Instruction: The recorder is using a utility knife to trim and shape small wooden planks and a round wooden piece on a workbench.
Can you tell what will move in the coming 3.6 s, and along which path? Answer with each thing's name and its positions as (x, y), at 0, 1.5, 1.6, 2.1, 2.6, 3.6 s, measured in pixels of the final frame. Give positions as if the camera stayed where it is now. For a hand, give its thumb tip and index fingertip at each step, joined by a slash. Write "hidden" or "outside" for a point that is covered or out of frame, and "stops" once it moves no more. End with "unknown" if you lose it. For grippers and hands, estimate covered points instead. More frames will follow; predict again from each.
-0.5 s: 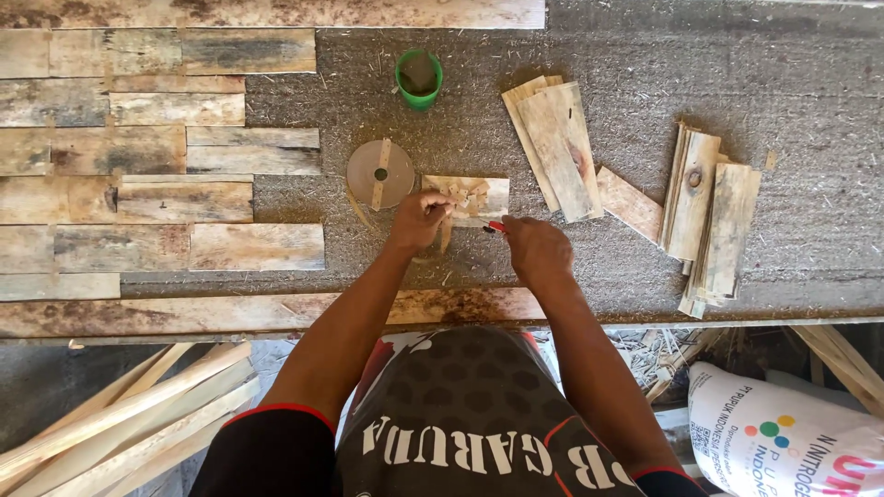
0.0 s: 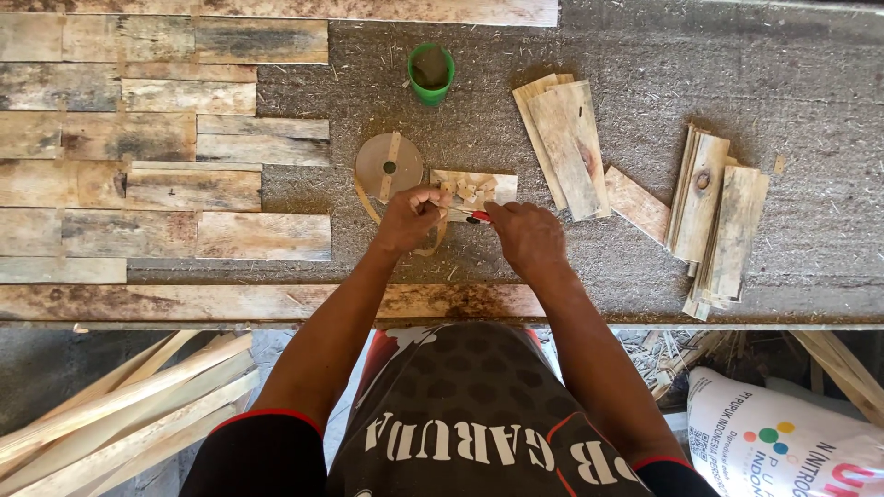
red utility knife: (481, 215) (482, 226) (487, 229) (503, 235) (503, 232) (509, 206)
left hand: (444, 211)/(447, 200) (455, 220)/(465, 199) (453, 218)/(464, 198) (454, 214)/(455, 207) (457, 213)/(460, 183) (458, 205)/(456, 189)
right hand: (498, 220)/(489, 207) (500, 241)/(498, 233) (506, 240)/(504, 234) (525, 247)/(514, 236) (519, 241)/(511, 229) (500, 216)/(503, 207)

